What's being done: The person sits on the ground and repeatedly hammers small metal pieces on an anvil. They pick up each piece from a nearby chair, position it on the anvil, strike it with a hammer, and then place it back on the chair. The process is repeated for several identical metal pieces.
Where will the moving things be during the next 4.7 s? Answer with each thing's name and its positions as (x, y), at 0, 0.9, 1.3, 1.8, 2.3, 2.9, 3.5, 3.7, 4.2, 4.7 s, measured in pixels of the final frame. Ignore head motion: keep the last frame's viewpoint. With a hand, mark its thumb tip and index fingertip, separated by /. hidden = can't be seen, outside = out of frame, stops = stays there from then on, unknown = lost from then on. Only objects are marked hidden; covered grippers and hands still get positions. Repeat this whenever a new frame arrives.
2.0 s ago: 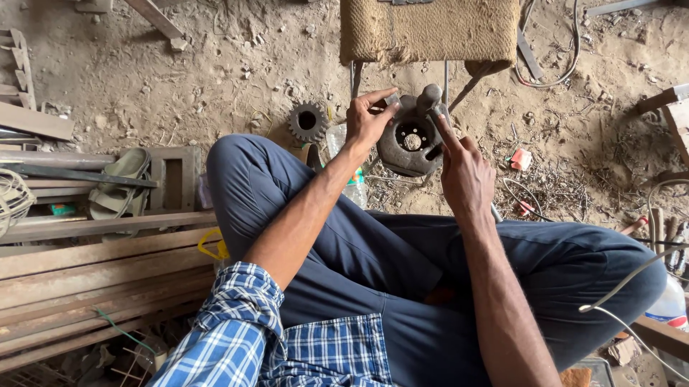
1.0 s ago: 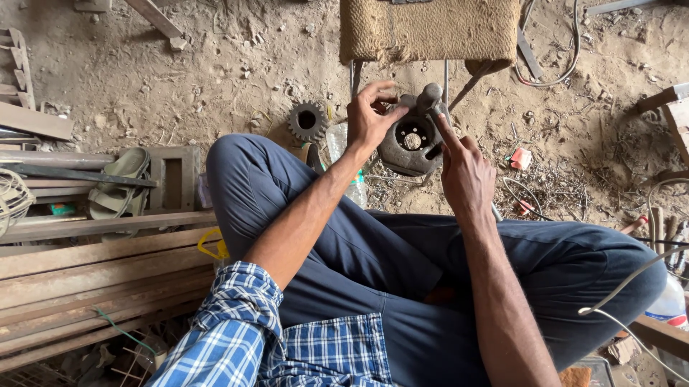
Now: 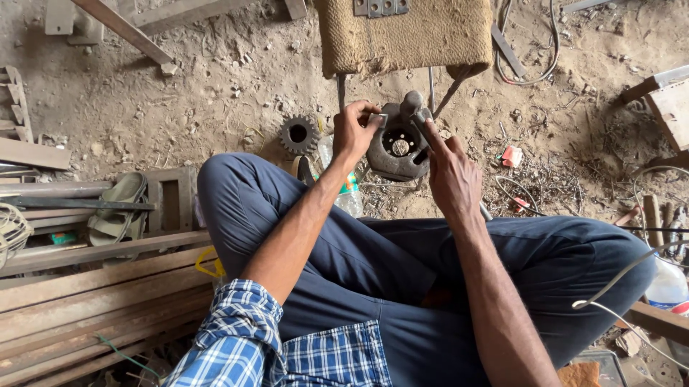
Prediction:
metal hammer: (420, 121) (408, 137) (395, 137) (396, 135) (396, 131) (398, 133) (395, 132) (398, 134) (536, 198) (432, 132)
small metal plate with hole: (378, 119) (358, 123) (343, 125) (340, 124) (340, 124) (341, 121) (343, 119) (347, 121) (345, 117) (347, 109)
left hand: (387, 115)/(381, 106) (362, 118)/(355, 111) (355, 125)/(342, 113) (353, 126)/(340, 116) (353, 124)/(339, 116) (355, 124)/(345, 113) (356, 124)/(348, 114) (358, 124)/(354, 115) (358, 115)/(354, 109) (351, 112)/(347, 104)
right hand: (433, 153)/(430, 120) (424, 161)/(409, 127) (414, 163)/(404, 132) (410, 162)/(402, 132) (412, 160)/(404, 132) (413, 160)/(407, 130) (414, 162)/(403, 130) (409, 156)/(410, 128) (502, 141)/(512, 124) (450, 148)/(444, 127)

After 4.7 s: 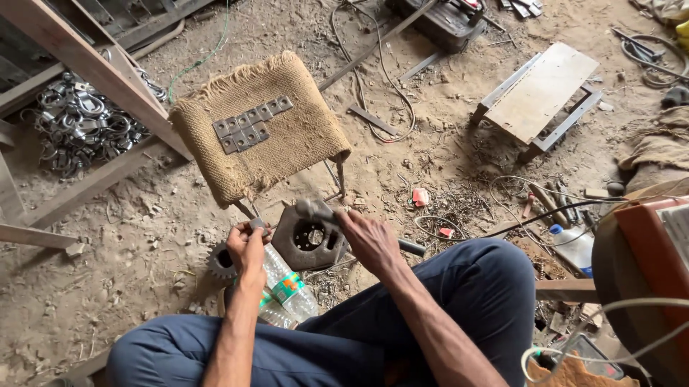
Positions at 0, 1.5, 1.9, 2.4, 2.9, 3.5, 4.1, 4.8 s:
metal hammer: (332, 217) (328, 236) (329, 234) (329, 235) (332, 235) (329, 232) (321, 216) (322, 209)
small metal plate with hole: (256, 225) (263, 226) (264, 225) (270, 223) (265, 220) (266, 221) (285, 224) (284, 225)
left hand: (261, 226)/(255, 220) (274, 220)/(265, 216) (268, 218)/(271, 212) (281, 221)/(271, 214) (267, 215)/(274, 212) (275, 218)/(270, 213) (290, 219)/(277, 210) (292, 220)/(269, 203)
right hand: (353, 224)/(340, 210) (340, 245)/(341, 225) (338, 244)/(340, 225) (340, 245)/(340, 223) (336, 243)/(364, 248) (337, 239)/(366, 250) (337, 231)/(352, 237) (335, 225)/(352, 234)

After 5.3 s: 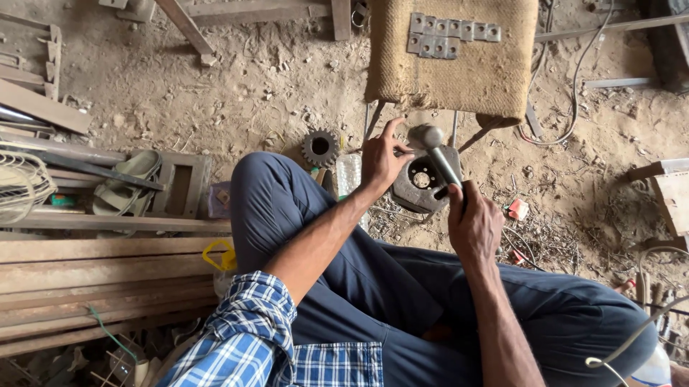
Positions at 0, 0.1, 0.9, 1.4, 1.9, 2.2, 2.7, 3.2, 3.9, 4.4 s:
metal hammer: (444, 168) (443, 168) (436, 171) (438, 170) (435, 171) (440, 168) (435, 170) (430, 169) (423, 173) (432, 172)
left hand: (415, 152)/(401, 114) (414, 151)/(400, 113) (419, 152)/(393, 109) (416, 150)/(391, 107) (413, 157)/(396, 115) (411, 154)/(406, 131) (406, 161)/(391, 119) (407, 158)/(401, 149) (402, 152)/(394, 115) (411, 155)/(391, 114)
right hand: (454, 187)/(458, 199) (451, 187)/(452, 198) (445, 190)/(452, 191) (443, 188)/(449, 201) (441, 192)/(449, 196) (445, 188)/(451, 202) (440, 189)/(447, 207) (435, 190)/(445, 207) (431, 191)/(443, 203) (440, 190)/(446, 203)

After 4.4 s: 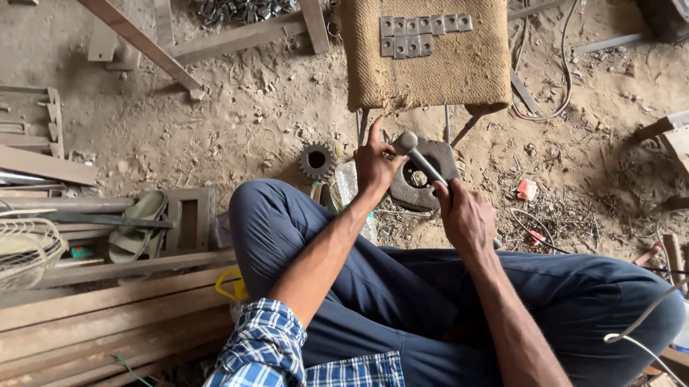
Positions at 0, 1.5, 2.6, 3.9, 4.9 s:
metal hammer: (427, 169) (431, 169) (440, 167) (445, 164) (436, 175)
left hand: (405, 155)/(378, 117) (407, 149)/(382, 114) (404, 152)/(382, 113) (402, 147)/(401, 129) (406, 150)/(408, 142)
right hand: (438, 185)/(447, 197) (440, 186)/(456, 204) (449, 182)/(462, 198) (457, 182)/(466, 192) (445, 190)/(465, 182)

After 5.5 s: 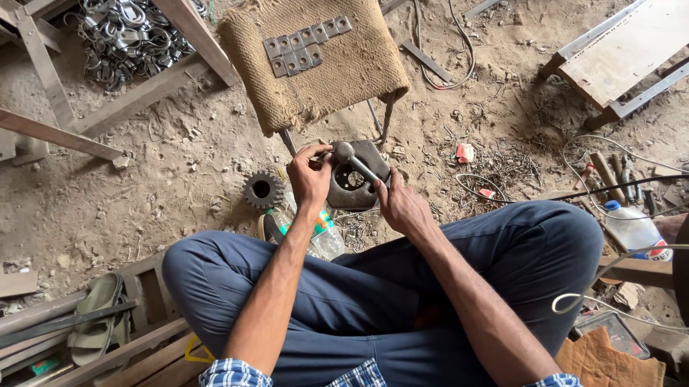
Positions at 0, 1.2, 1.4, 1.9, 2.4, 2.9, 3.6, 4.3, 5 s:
metal hammer: (366, 172) (368, 175) (367, 174) (360, 163) (357, 158) (351, 161) (351, 159) (350, 160) (348, 164)
left hand: (329, 157)/(329, 149) (328, 158)/(329, 152) (324, 162)/(322, 157) (314, 165)/(307, 154) (339, 161)/(317, 151) (340, 169)/(322, 155) (339, 169)/(324, 157) (338, 169)/(322, 156) (334, 173)/(321, 160)
right hand: (378, 183)/(398, 168) (373, 197)/(398, 169) (373, 194)/(397, 164) (372, 182)/(370, 156) (376, 181)/(368, 156) (372, 183)/(362, 156) (374, 182)/(360, 157) (373, 184)/(354, 155) (369, 188)/(354, 161)

